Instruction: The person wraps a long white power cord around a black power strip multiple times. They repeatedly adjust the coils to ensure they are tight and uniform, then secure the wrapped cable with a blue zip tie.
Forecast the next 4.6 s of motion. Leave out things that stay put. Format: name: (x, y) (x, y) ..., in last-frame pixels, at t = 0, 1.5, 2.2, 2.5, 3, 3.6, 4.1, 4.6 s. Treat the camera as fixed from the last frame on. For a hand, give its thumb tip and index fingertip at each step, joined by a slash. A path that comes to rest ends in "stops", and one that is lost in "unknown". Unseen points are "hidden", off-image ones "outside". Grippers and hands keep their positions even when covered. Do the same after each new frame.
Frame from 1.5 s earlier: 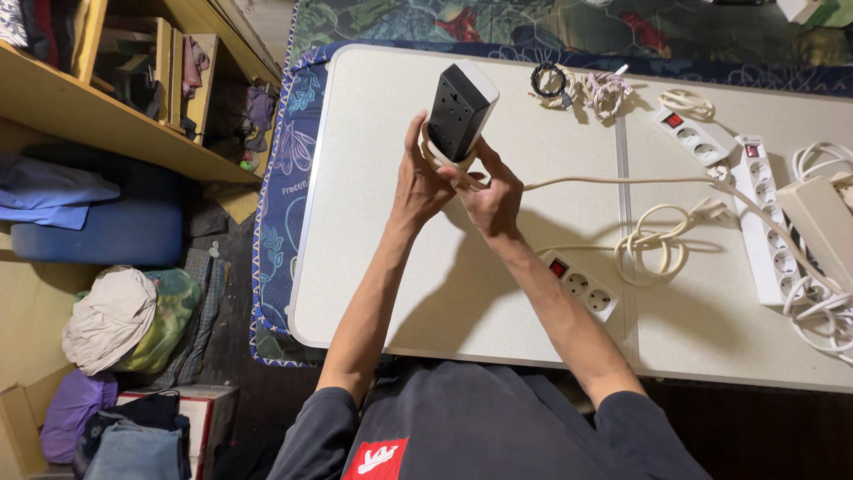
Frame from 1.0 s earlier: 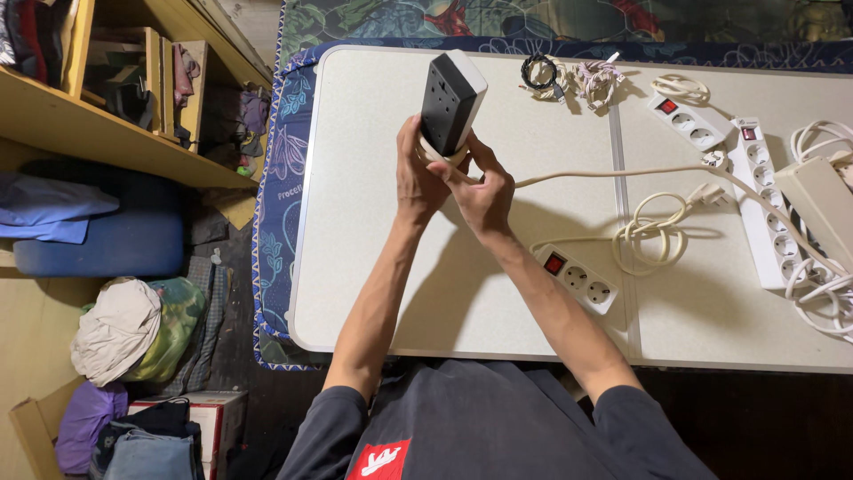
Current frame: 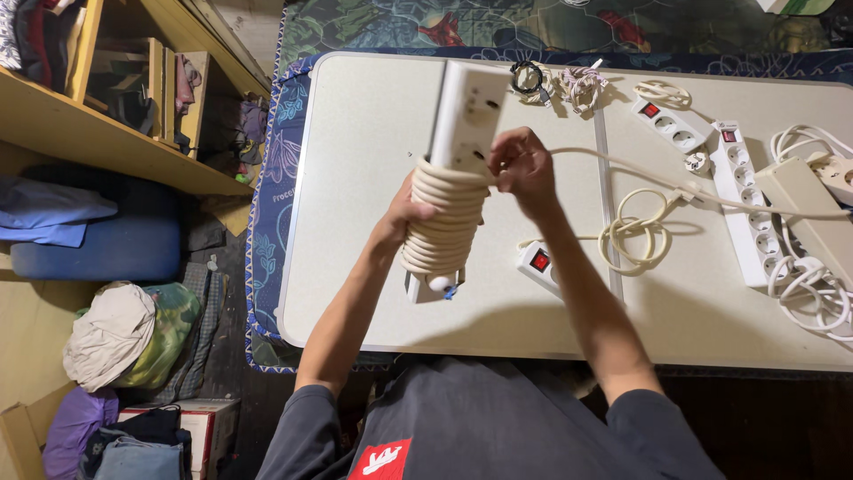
black and white power strip block: (452, 183) (418, 201) (431, 199) (434, 183) (428, 175) (425, 163) (423, 149) (425, 140)
long cream-white power cord: (446, 216) (422, 197) (430, 199) (427, 184) (425, 174) (427, 163) (425, 154) (424, 145)
left hand: (433, 209)/(462, 155) (406, 178)/(455, 189) (434, 199)/(446, 208) (440, 206)/(449, 212) (442, 189)/(426, 146) (457, 172)/(436, 125) (458, 158)/(449, 121) (442, 174)/(439, 114)
right hand: (499, 181)/(498, 150) (448, 196)/(462, 167) (445, 190)/(470, 172) (437, 185)/(468, 162) (430, 173)/(461, 153) (474, 174)/(477, 159) (461, 188)/(466, 151) (461, 185)/(463, 152)

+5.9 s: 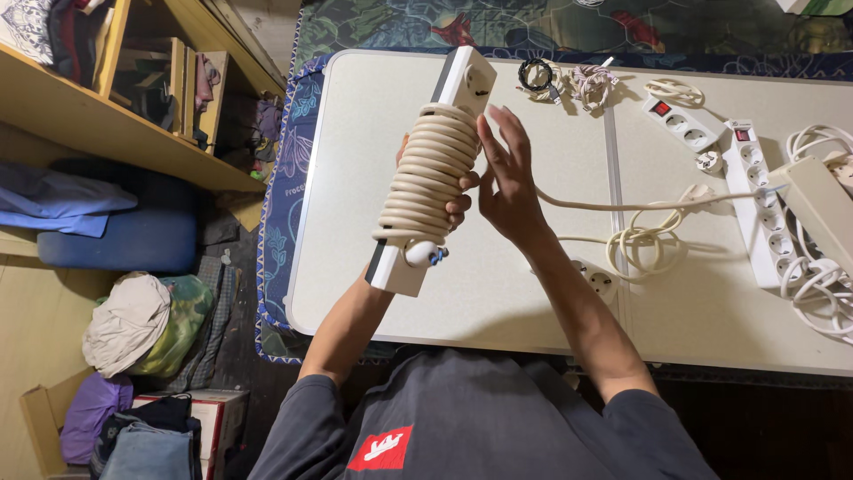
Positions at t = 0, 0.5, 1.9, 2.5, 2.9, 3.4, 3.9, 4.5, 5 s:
black and white power strip block: (432, 171) (423, 190) (429, 209) (415, 189) (420, 185) (415, 186) (413, 186) stops
long cream-white power cord: (431, 176) (417, 193) (429, 209) (417, 185) (420, 183) (410, 190) (408, 189) stops
left hand: (396, 146)/(465, 144) (398, 171)/(451, 166) (400, 205)/(420, 178) (390, 183)/(433, 171) (407, 188)/(443, 191) (406, 191)/(449, 178) (405, 198)/(444, 190) (415, 224)/(438, 236) (403, 213)/(387, 166)
right hand: (479, 171)/(484, 123) (439, 189)/(477, 149) (483, 194)/(462, 172) (458, 185)/(459, 143) (441, 216)/(459, 152) (408, 235)/(445, 141) (396, 231)/(423, 145) (395, 226)/(417, 139) (408, 216)/(420, 137)

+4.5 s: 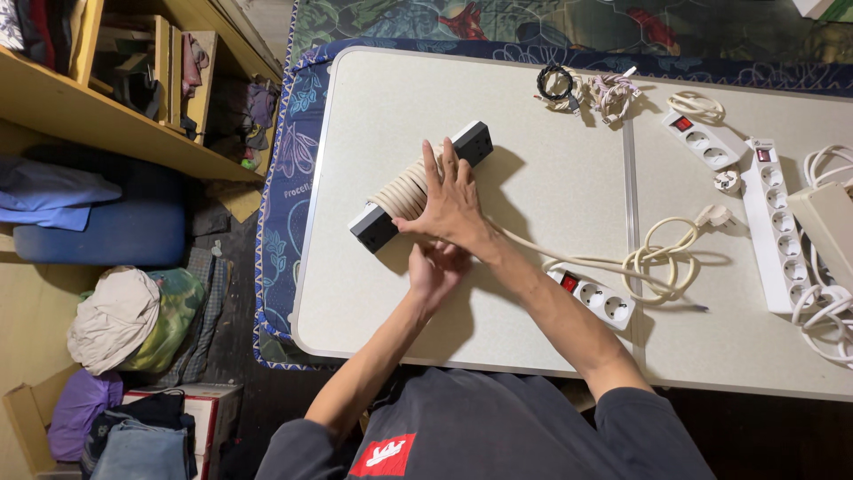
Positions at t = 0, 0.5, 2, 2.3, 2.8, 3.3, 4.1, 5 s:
black and white power strip block: (421, 185) (417, 185) (425, 157) (425, 153) (450, 156) (468, 196) (442, 198) (436, 204)
long cream-white power cord: (414, 188) (415, 187) (432, 157) (432, 154) (448, 159) (461, 210) (441, 195) (442, 197)
left hand: (422, 227)/(446, 242) (412, 217)/(398, 168) (444, 200)/(440, 125) (446, 181)/(465, 118) (463, 190)/(455, 111) (463, 214)/(461, 136) (407, 160)/(475, 151) (428, 181)/(487, 172)
right hand: (402, 229)/(429, 140) (416, 218)/(431, 138) (458, 170)/(474, 135) (466, 172)/(476, 137) (503, 179)/(508, 151) (528, 149)/(530, 137) (498, 147)/(491, 131) (481, 203)/(510, 152)

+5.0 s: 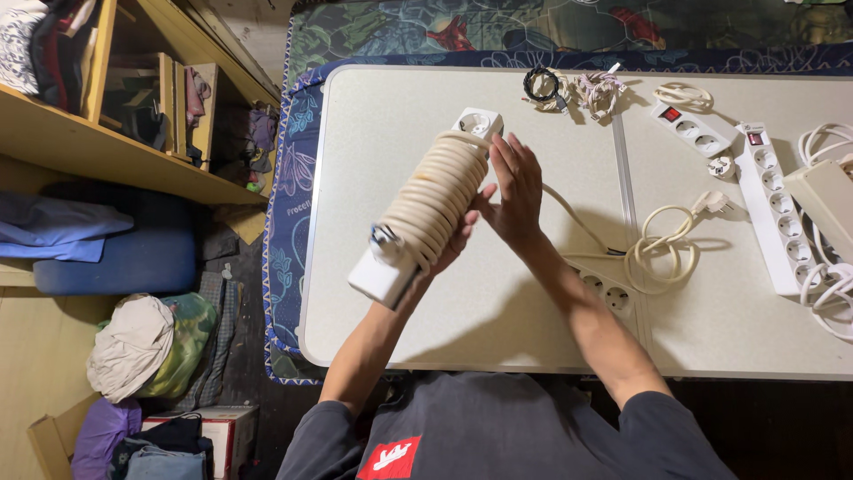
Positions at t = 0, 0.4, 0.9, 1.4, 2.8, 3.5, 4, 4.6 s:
black and white power strip block: (428, 208) (425, 209) (421, 204) (426, 194) (438, 180) (424, 164) (433, 175) (434, 216)
long cream-white power cord: (433, 200) (431, 202) (431, 196) (430, 192) (437, 176) (432, 164) (421, 180) (438, 220)
left hand: (418, 185)/(475, 173) (411, 188)/(468, 178) (395, 211)/(397, 183) (430, 254)/(418, 184) (444, 177)/(430, 146) (448, 191)/(449, 125) (439, 218)/(440, 146) (442, 255)/(478, 198)
right hand: (472, 203)/(496, 152) (459, 190)/(467, 140) (454, 199)/(466, 151) (479, 189)/(463, 157) (469, 173)/(477, 150) (468, 191)/(474, 167) (471, 201)/(473, 206) (483, 210)/(482, 204)

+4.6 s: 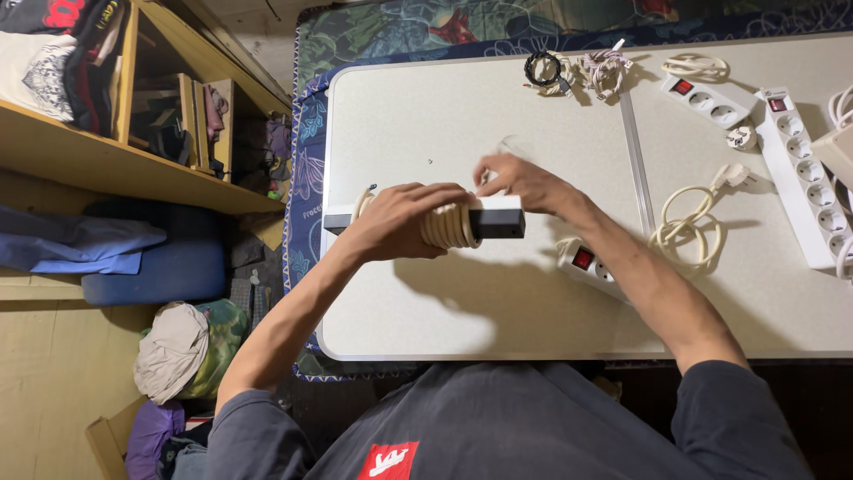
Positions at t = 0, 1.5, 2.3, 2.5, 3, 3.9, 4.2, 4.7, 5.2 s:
black and white power strip block: (426, 217) (424, 211) (424, 204) (424, 203) (428, 203) (432, 201) (433, 199) (431, 194) (439, 184)
long cream-white power cord: (433, 220) (431, 212) (431, 204) (431, 203) (435, 202) (436, 199) (436, 199) (436, 197) (440, 187)
left hand: (438, 255)/(468, 196) (434, 247)/(460, 193) (437, 235)/(454, 177) (435, 235)/(459, 177) (444, 243)/(472, 161) (476, 213)/(478, 178) (472, 210)/(481, 172) (474, 202)/(487, 167) (472, 226)/(494, 167)
right hand: (481, 207)/(481, 200) (474, 204)/(455, 184) (469, 206)/(462, 180) (466, 226)/(469, 181) (469, 216)/(468, 185) (482, 204)/(484, 186) (481, 191)/(486, 186) (477, 206)/(508, 170) (496, 185)/(500, 169)

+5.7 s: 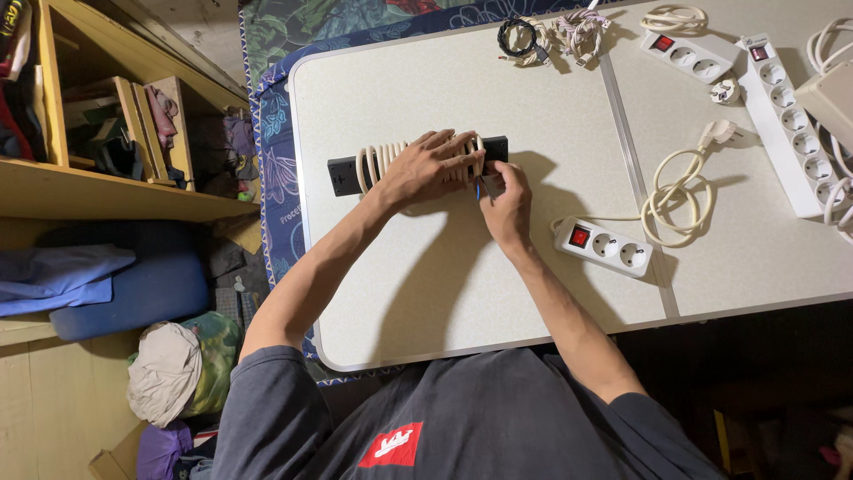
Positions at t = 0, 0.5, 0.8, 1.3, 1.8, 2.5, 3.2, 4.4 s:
left hand: (464, 190)/(482, 154) (458, 187)/(476, 151) (461, 168)/(474, 144) (466, 162)/(468, 123) (459, 159)/(477, 140) (468, 151)/(470, 137) (451, 169)/(465, 132) (470, 170)/(470, 158)
right hand: (483, 189)/(493, 166) (468, 177)/(464, 165) (472, 164)/(471, 165) (466, 162)/(472, 158) (466, 158)/(477, 152) (467, 170)/(474, 150) (478, 174)/(475, 158) (480, 171)/(477, 163)

